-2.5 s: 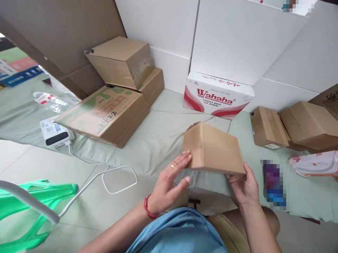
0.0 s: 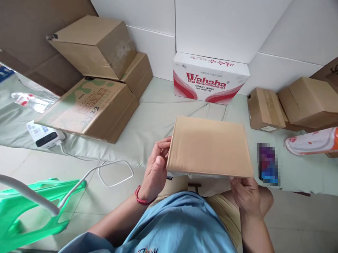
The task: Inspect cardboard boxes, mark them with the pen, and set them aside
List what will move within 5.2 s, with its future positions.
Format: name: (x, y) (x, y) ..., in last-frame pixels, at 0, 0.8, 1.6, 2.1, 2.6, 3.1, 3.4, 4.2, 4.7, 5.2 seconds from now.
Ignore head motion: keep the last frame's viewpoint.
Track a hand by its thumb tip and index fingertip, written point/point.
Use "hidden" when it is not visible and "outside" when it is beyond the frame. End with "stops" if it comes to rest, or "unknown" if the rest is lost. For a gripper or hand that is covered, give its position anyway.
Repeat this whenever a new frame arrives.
brown cardboard box with taped seam: (210, 148) (239, 159) (217, 154) (224, 172) (224, 164) (221, 162) stops
pen: hidden hidden hidden hidden hidden (260, 142) (289, 139) (283, 148) (270, 128) (252, 126)
left hand: (160, 155)/(174, 146) (188, 175)/(182, 165) (188, 177)/(192, 175) (192, 230)/(204, 228) (244, 212)/(259, 187) (231, 196)/(251, 176) (236, 193)/(251, 174) (240, 191)/(249, 167) stops
right hand: (231, 176)/(235, 159) (267, 177)/(262, 158) (265, 150)/(258, 125) (250, 132)/(244, 130) unknown

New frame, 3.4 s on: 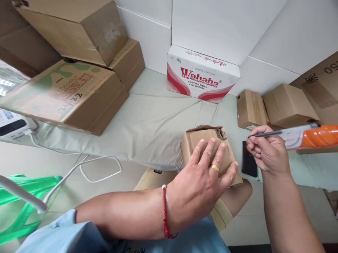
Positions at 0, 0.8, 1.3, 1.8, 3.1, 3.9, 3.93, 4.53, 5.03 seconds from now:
brown cardboard box with taped seam: (210, 155) (209, 156) (210, 156) (209, 156) (209, 156) (209, 157) (209, 157) (198, 154) (196, 148)
pen: (267, 134) (261, 136) (253, 120) (241, 118) (246, 119) (241, 119) (241, 120) (238, 137) (221, 143)
smartphone: (249, 160) (249, 160) (249, 160) (249, 160) (249, 160) (249, 160) (249, 160) (249, 160) (249, 153)
left hand: (221, 183)/(234, 165) (224, 180)/(233, 159) (224, 180)/(233, 159) (224, 181)/(232, 159) (224, 181)/(233, 160) (223, 182)/(233, 160) (223, 181)/(233, 160) (203, 185)/(218, 163) (200, 179)/(204, 156)
right hand: (246, 137)/(252, 135) (238, 130)/(249, 132) (237, 126)/(236, 134) (226, 124)/(227, 131) (232, 125)/(233, 133) (226, 124)/(227, 130) (225, 123)/(226, 130) (238, 134)/(233, 132) (242, 157)/(259, 156)

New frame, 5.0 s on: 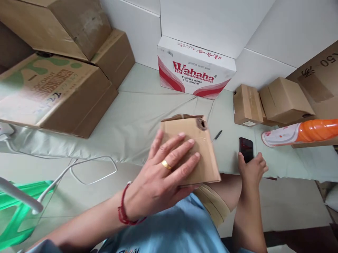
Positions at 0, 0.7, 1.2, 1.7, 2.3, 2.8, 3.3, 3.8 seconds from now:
brown cardboard box with taped seam: (190, 150) (209, 154) (213, 126) (211, 118) (215, 113) (213, 112) (203, 111) (194, 109)
smartphone: (246, 150) (259, 158) (251, 125) (243, 126) (245, 140) (242, 139) (243, 141) (248, 154)
left hand: (195, 182)/(199, 158) (184, 154)/(182, 132) (200, 136)/(198, 106) (208, 124)/(194, 110) (205, 120)/(195, 118) (206, 120)/(195, 119) (191, 117)/(183, 122) (166, 106)/(172, 115)
right hand: (239, 153)/(256, 152) (258, 160)/(243, 156) (235, 127)/(229, 116) (224, 136)/(238, 121) (216, 149)/(243, 137) (210, 146)/(240, 135) (219, 148)/(246, 139) (237, 160)/(255, 157)

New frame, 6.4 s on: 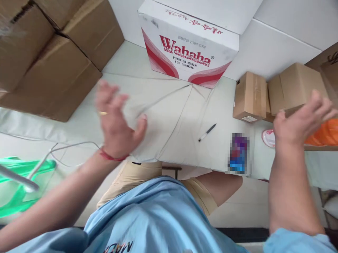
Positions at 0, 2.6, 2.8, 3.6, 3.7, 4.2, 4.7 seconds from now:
brown cardboard box with corner hole: (296, 90) (184, 147) (175, 151) (200, 149) (203, 151) (206, 151) (210, 134)
left hand: (145, 117)/(130, 96) (170, 169)/(171, 156) (164, 154)/(172, 149) (156, 145)/(165, 135) (156, 150)/(164, 137) (182, 169)/(200, 162) (185, 140)/(175, 116)

